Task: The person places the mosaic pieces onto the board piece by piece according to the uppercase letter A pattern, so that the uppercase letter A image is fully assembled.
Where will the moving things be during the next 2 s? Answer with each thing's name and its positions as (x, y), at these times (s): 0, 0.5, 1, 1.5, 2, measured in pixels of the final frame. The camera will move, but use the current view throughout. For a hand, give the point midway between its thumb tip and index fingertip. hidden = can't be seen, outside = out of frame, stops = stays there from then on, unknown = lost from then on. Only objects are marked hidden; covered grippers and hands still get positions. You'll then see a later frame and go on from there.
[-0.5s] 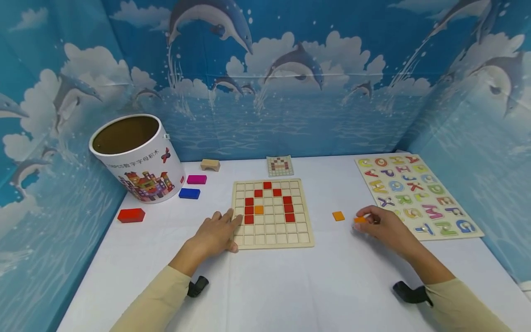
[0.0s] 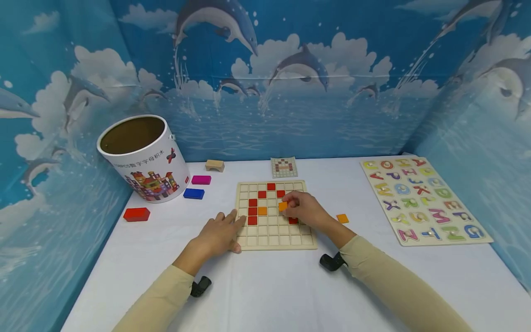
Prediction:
orange square mosaic tile: (283, 207) (272, 211) stops
right hand: (291, 207) (281, 211) (303, 204) (350, 220) (351, 215)

